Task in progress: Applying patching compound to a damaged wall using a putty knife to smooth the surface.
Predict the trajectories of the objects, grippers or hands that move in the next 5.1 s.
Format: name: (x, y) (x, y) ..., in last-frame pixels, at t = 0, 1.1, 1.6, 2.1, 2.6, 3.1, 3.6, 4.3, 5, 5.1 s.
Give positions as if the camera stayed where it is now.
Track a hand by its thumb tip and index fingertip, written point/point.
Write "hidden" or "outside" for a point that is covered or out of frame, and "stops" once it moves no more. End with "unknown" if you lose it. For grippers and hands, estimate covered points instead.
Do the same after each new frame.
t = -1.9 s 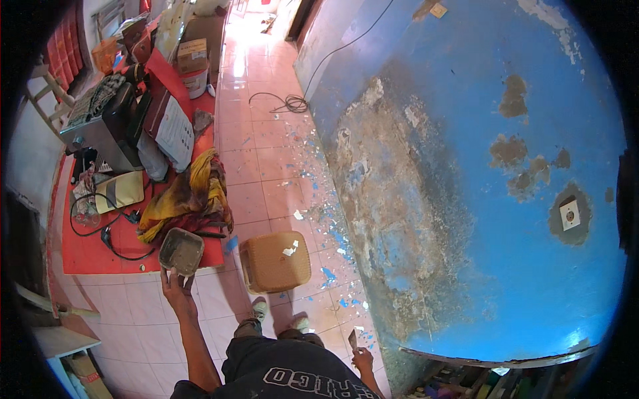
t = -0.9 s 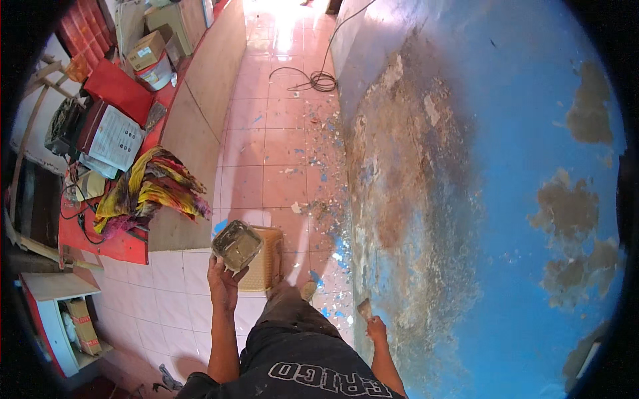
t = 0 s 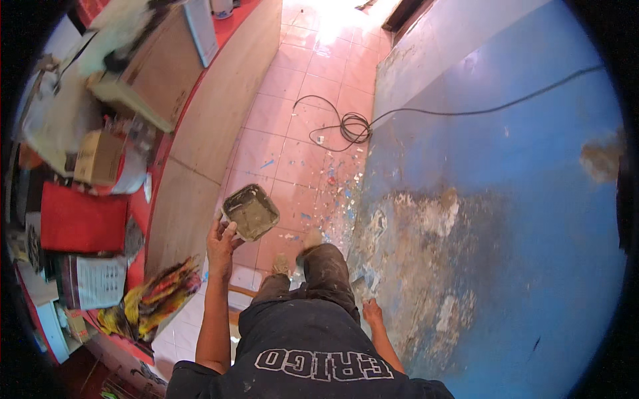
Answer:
square plastic tub of patching compound: (251, 212) outside outside outside outside (411, 2) (409, 3) outside stops
metal putty knife: (365, 293) hidden (380, 69) outside outside outside outside outside outside outside
left hand: (230, 223)/(224, 209) outside outside outside outside outside/(412, 1) stops
right hand: (362, 300)/(367, 303) (352, 137)/(358, 145) (379, 68)/(380, 74) outside/(415, 0) outside outside outside/(415, 2) outside outside outside

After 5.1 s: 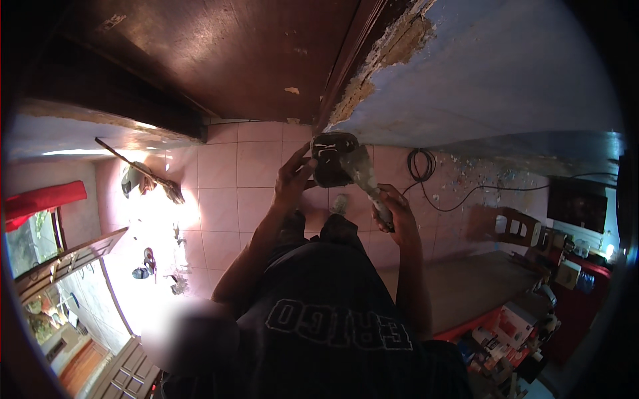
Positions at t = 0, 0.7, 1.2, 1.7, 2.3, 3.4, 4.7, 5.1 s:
square plastic tub of patching compound: (333, 160) (368, 141) (337, 160) (339, 163) (336, 165) (337, 161) (340, 154) (348, 154)
metal putty knife: (365, 180) (445, 95) (434, 57) (454, 73) (458, 70) (455, 72) (443, 106) (376, 160)
left hand: (316, 162)/(312, 143) (344, 140)/(345, 127) (314, 166)/(315, 154) (316, 169)/(316, 157) (314, 169)/(314, 158) (315, 166)/(315, 154) (316, 162)/(314, 145) (329, 161)/(321, 140)
right hand: (383, 192)/(372, 189) (463, 125)/(464, 108) (459, 82)/(445, 67) (476, 102)/(463, 82) (482, 102)/(468, 80) (477, 105)/(465, 83) (452, 129)/(445, 109) (402, 180)/(398, 169)

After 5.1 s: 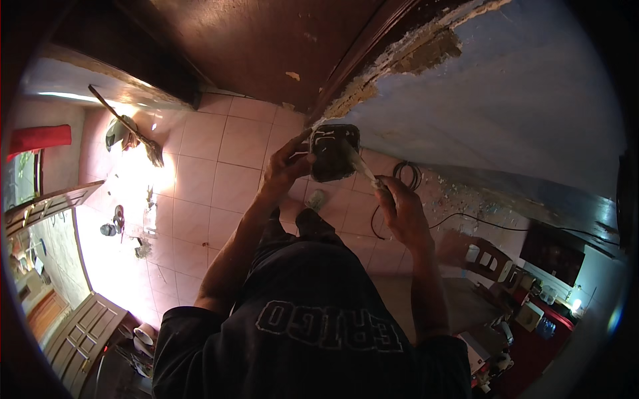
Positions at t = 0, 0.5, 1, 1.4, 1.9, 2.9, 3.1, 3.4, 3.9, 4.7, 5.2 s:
square plastic tub of patching compound: (333, 153) (327, 167) (339, 164) (367, 134) (346, 153) (338, 160) (336, 162) (337, 163) (330, 165) (315, 153) (317, 154)
metal putty knife: (360, 166) (348, 188) (368, 187) (415, 135) (419, 93) (440, 101) (436, 98) (451, 107) (409, 103) (446, 86) (485, 82)
left hand: (311, 156)/(309, 132) (310, 170)/(305, 146) (315, 162)/(316, 145) (342, 129)/(346, 119) (324, 149)/(326, 141) unknown
right hand: (383, 192)/(382, 180) (366, 198)/(367, 198) (392, 199)/(380, 201) (428, 173)/(428, 155) (435, 121)/(432, 107) (453, 133)/(449, 115) (451, 132)/(447, 112) (455, 141)/(454, 120) (431, 133)/(421, 107) (478, 122)/(469, 87) (519, 123)/(510, 81)

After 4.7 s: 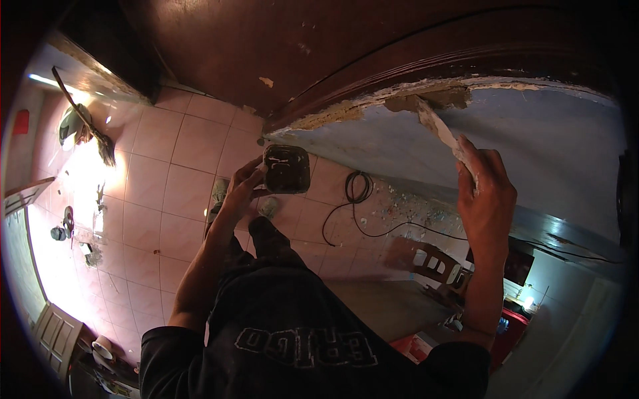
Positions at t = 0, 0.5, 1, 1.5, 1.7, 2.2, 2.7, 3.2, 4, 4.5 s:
square plastic tub of patching compound: (287, 170) (288, 171) (293, 173) (312, 175) (312, 179) (303, 179) (302, 180) (304, 183) stops
metal putty knife: (442, 131) (482, 138) (461, 153) (457, 133) (457, 142) (460, 145) (431, 136) (409, 128) (403, 142) (437, 156)
left hand: (264, 166)/(268, 156) (266, 169)/(271, 158) (269, 169)/(271, 159) (293, 171)/(292, 160) (292, 175)/(292, 164) (283, 177)/(284, 166) (282, 176)/(283, 166) (284, 179)/(285, 170) stops
right hand: (464, 167)/(464, 137) (503, 177)/(505, 144) (468, 186)/(480, 168) (464, 167)/(475, 151) (465, 175)/(477, 158) (463, 177)/(475, 162) (439, 167)/(450, 152) (418, 161)/(428, 145) (412, 171)/(422, 156) (442, 185)/(451, 169)

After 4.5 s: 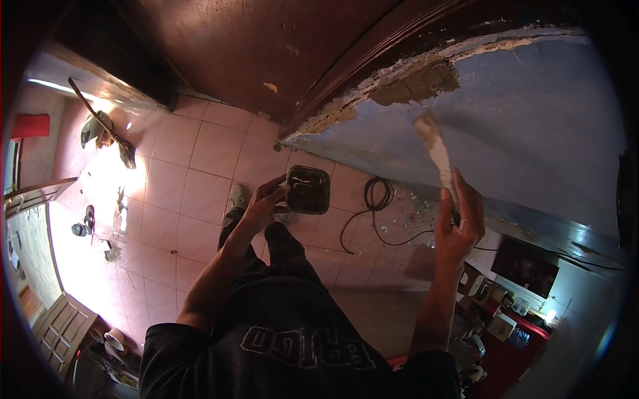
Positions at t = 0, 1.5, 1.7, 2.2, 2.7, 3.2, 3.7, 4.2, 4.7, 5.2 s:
square plastic tub of patching compound: (308, 190) (304, 185) (296, 183) (292, 189) (304, 191) (305, 188) (306, 186) (301, 182) (310, 163) (311, 166)
metal putty knife: (438, 153) (454, 118) (483, 141) (431, 127) (443, 121) (495, 107) (514, 138) (501, 171) (340, 190) (323, 190)
left hand: (287, 185)/(291, 175) (280, 181)/(287, 171) (273, 179)/(281, 170) (269, 186)/(276, 176) (281, 186)/(288, 175) (280, 185)/(287, 174) (282, 181)/(289, 171) (277, 176)/(284, 164) (280, 158)/(289, 135) (280, 163)/(285, 140)
right hand: (446, 186)/(454, 166) (476, 168)/(483, 139) (490, 185)/(500, 161) (439, 168)/(450, 148) (452, 171)/(464, 151) (500, 162)/(519, 139) (516, 186)/(536, 167) (502, 216)/(518, 199) (362, 222)/(366, 201) (342, 217)/(345, 195)

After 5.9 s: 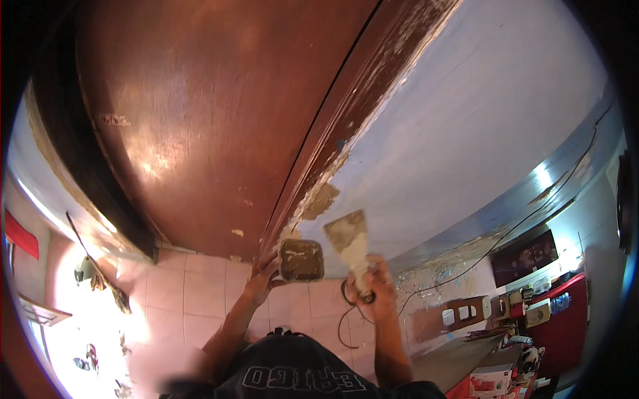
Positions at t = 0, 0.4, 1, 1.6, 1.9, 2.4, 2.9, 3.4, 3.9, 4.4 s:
square plastic tub of patching compound: (301, 260) (290, 267) (284, 271) (285, 273) (286, 272) (287, 273) (281, 276) (282, 276) (278, 276) (281, 281)
metal putty knife: (353, 249) (357, 203) (374, 199) (378, 196) (372, 187) (383, 187) (376, 190) (359, 187) (365, 192) (361, 188)
left hand: (278, 261)/(283, 252) (268, 267)/(275, 260) (262, 272)/(269, 265) (264, 273)/(271, 269) (265, 272)/(272, 266) (265, 274)/(271, 268) (261, 276)/(267, 269) (261, 276)/(268, 270) (258, 277)/(265, 271) (260, 281)/(266, 274)
right hand: (369, 275)/(365, 262) (375, 230)/(366, 214) (391, 229)/(379, 211) (395, 224)/(383, 206) (396, 218)/(382, 199) (401, 216)/(387, 198) (392, 220)/(380, 203) (382, 216)/(368, 198) stops

